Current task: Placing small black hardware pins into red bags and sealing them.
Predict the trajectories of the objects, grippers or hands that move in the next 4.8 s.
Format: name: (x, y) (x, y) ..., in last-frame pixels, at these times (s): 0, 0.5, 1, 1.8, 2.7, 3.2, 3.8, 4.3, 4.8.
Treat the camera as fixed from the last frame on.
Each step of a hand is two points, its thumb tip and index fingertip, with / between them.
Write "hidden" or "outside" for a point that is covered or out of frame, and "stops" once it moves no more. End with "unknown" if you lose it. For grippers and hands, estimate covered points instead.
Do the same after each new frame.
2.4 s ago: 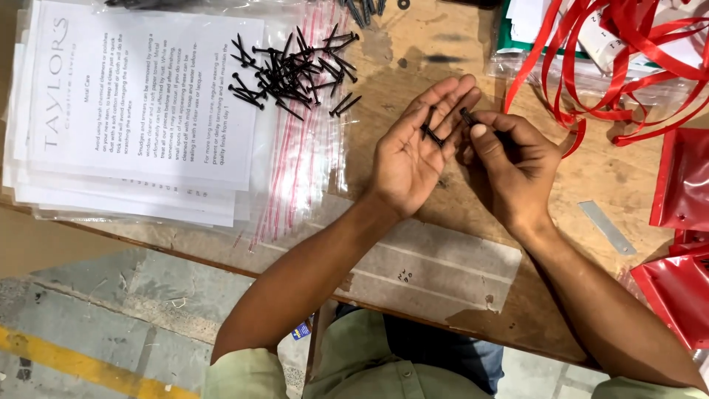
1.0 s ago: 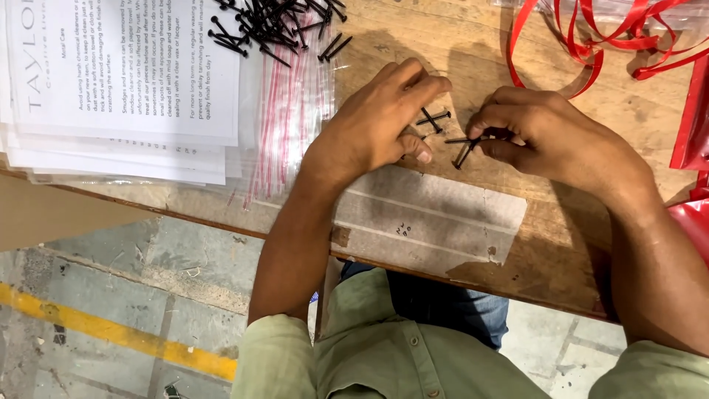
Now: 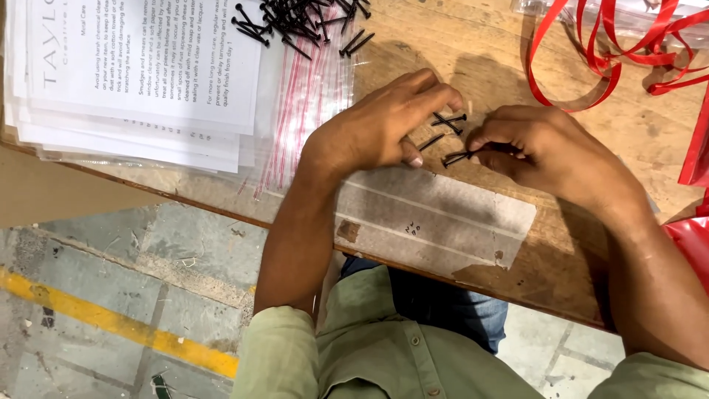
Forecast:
small bunch of black screws: (449, 140) (434, 146) (427, 146) stops
left hand: (428, 165)/(462, 102) (416, 150)/(446, 100) (413, 134)/(437, 104) (417, 143)/(446, 103) stops
right hand: (482, 163)/(471, 147) (463, 157)/(467, 137) (458, 156)/(447, 136) (454, 155)/(449, 133) (457, 154)/(449, 138) (454, 155)/(445, 141) (453, 155)/(446, 141) (457, 165)/(443, 152) (449, 179)/(434, 158)

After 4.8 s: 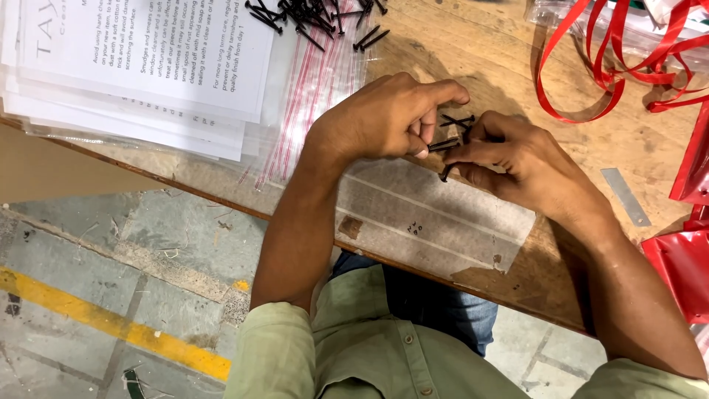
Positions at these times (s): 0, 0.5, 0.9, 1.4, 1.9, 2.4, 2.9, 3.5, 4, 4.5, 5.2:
small bunch of black screws: (446, 144) (447, 141) (445, 140) (442, 140) (448, 141) (439, 136) (469, 145) (506, 155) stops
few black screws: (370, 39) (370, 39) (370, 39) (370, 39) (370, 39) (370, 39) (370, 39) (370, 39) (355, 52) (385, 59) (406, 46)
left hand: (426, 147)/(464, 100) (428, 157)/(464, 100) (430, 181)/(464, 97) (430, 174)/(462, 93) (426, 171)/(460, 90) (420, 144)/(457, 83) (422, 137)/(459, 78) (474, 61)/(483, 63) (324, 46)/(325, 31) (374, 61)/(365, 38) (394, 70)/(386, 36)
right hand: (459, 179)/(446, 158) (473, 153)/(471, 143) (472, 140)/(467, 114) (469, 134)/(455, 116) (471, 162)/(459, 111) (472, 175)/(431, 155) (517, 177)/(501, 148) (617, 122)/(622, 87) (380, 65)/(358, 43) (401, 60)/(384, 40) (432, 54)/(427, 35)

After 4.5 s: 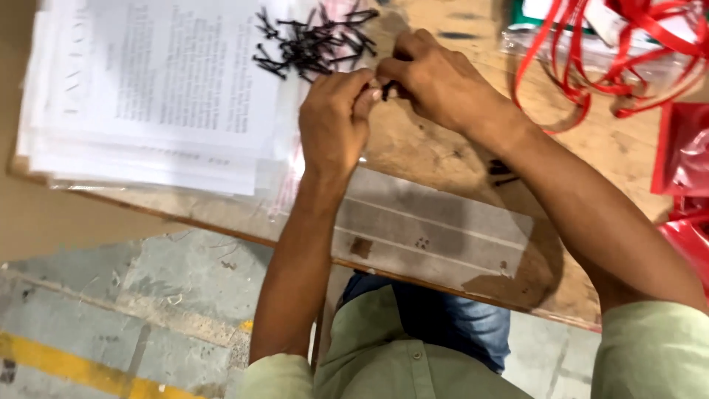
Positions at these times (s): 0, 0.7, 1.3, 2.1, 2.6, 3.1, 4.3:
few black screws: (387, 90) (403, 78) (378, 67) (286, 43) (292, 41) (298, 38) (513, 57)
handful of black screws: hidden hidden hidden (363, 30) (361, 28) (369, 23) (550, 75)
left hand: (378, 92)/(370, 73) (395, 99)/(387, 71) (390, 81)/(384, 47) (295, 48)/(278, 31) (302, 46)/(284, 30) (310, 44)/(290, 28) (520, 71)/(525, 43)
right hand: (400, 90)/(385, 74) (426, 84)/(421, 68) (393, 69)/(383, 61) (375, 38)/(372, 27) (377, 32)/(380, 24) (374, 29)/(374, 17) (547, 87)/(539, 76)

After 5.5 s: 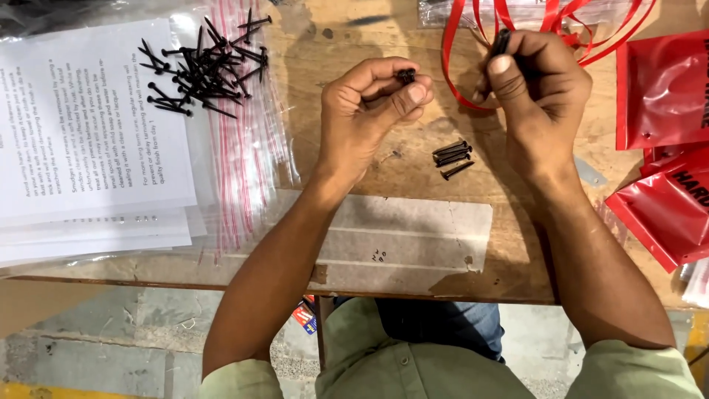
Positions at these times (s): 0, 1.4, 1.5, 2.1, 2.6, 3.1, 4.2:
few black screws: (405, 76) (416, 79) (416, 82) (433, 94) (420, 79) (415, 80) (399, 75)
handful of black screws: (501, 44) (466, 77) (476, 75) (462, 72) (457, 71) (447, 75) (456, 71)
left hand: (416, 90)/(416, 64) (420, 95)/(430, 88) (421, 99)/(433, 89) (444, 119)/(436, 78) (428, 101)/(421, 52) (424, 99)/(427, 82) (408, 90)/(416, 68)
right hand: (498, 58)/(498, 60) (462, 84)/(463, 82) (472, 81)/(470, 79) (468, 85)/(467, 74) (466, 87)/(460, 60) (459, 89)/(451, 77) (467, 87)/(465, 69)

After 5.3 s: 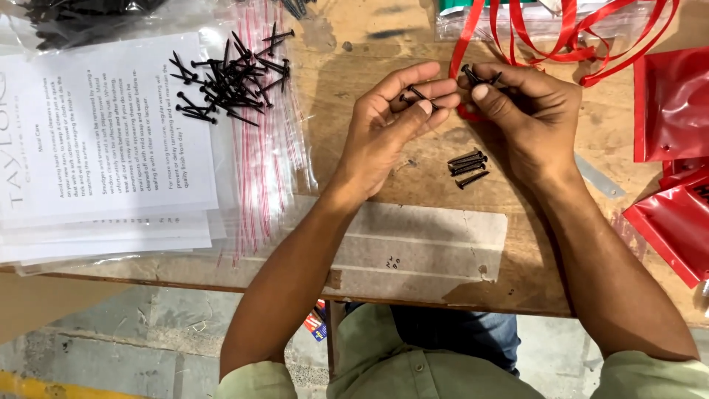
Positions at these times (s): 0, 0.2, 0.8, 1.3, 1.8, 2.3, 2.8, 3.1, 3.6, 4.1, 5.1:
few black screws: (417, 96) (419, 99) (420, 97) (423, 97) (422, 95) (418, 96) (430, 117) stops
handful of black screws: (476, 78) (478, 76) (478, 72) (479, 72) (477, 75) (475, 75) (468, 82) (448, 97) (459, 96) (459, 99) (445, 104)
left hand: (430, 101)/(437, 65) (424, 105)/(437, 65) (423, 102)/(438, 64) (427, 102)/(441, 66) (432, 101)/(443, 73) (433, 97)/(441, 75) (395, 65)/(442, 78) (396, 68)/(444, 82) (397, 70)/(443, 80) (400, 70)/(448, 82) (407, 77)/(444, 78)
right hand: (479, 89)/(478, 70) (480, 88)/(480, 68) (479, 85)/(476, 66) (483, 88)/(479, 68) (481, 90)/(478, 68) (480, 89)/(478, 67) (474, 96)/(472, 71) (458, 108)/(453, 84) (463, 101)/(461, 79) (468, 95)/(464, 69) (455, 111)/(450, 86)

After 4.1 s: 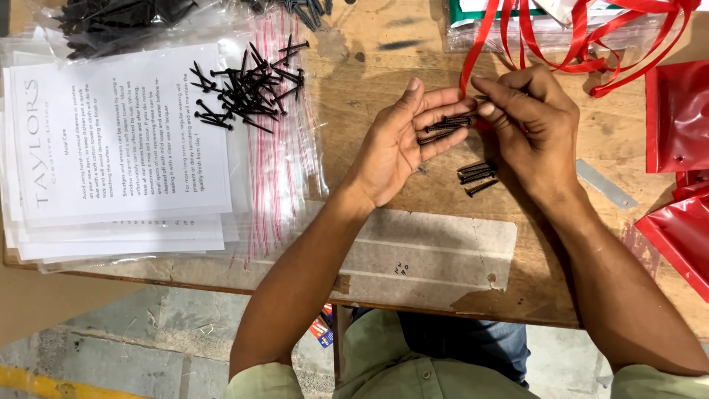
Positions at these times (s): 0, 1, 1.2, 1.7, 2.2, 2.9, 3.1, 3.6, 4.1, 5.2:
few black screws: (444, 129) (440, 128) (441, 129) (447, 124) (448, 126) (449, 126) (449, 125) (448, 124) (443, 127) (445, 110)
handful of black screws: (470, 111) (457, 115) (456, 114) (460, 114) (454, 111) (457, 105) (458, 103) (457, 106) (455, 108) (449, 105)
left hand: (413, 82)/(459, 94) (420, 88)/(455, 90) (430, 97)/(459, 93) (444, 118)/(457, 89) (432, 129)/(458, 91) (435, 130)/(458, 93) (434, 129)/(457, 92) (434, 114)/(458, 93) (439, 114)/(457, 91) (434, 99)/(447, 88)
right hand: (479, 107)/(476, 82) (466, 122)/(462, 98) (468, 116)/(464, 97) (468, 119)/(464, 99) (468, 119)/(465, 101) (478, 109)/(476, 96) (477, 108)/(475, 95) (466, 125)/(462, 92) (469, 118)/(465, 97) (511, 84)/(508, 70)

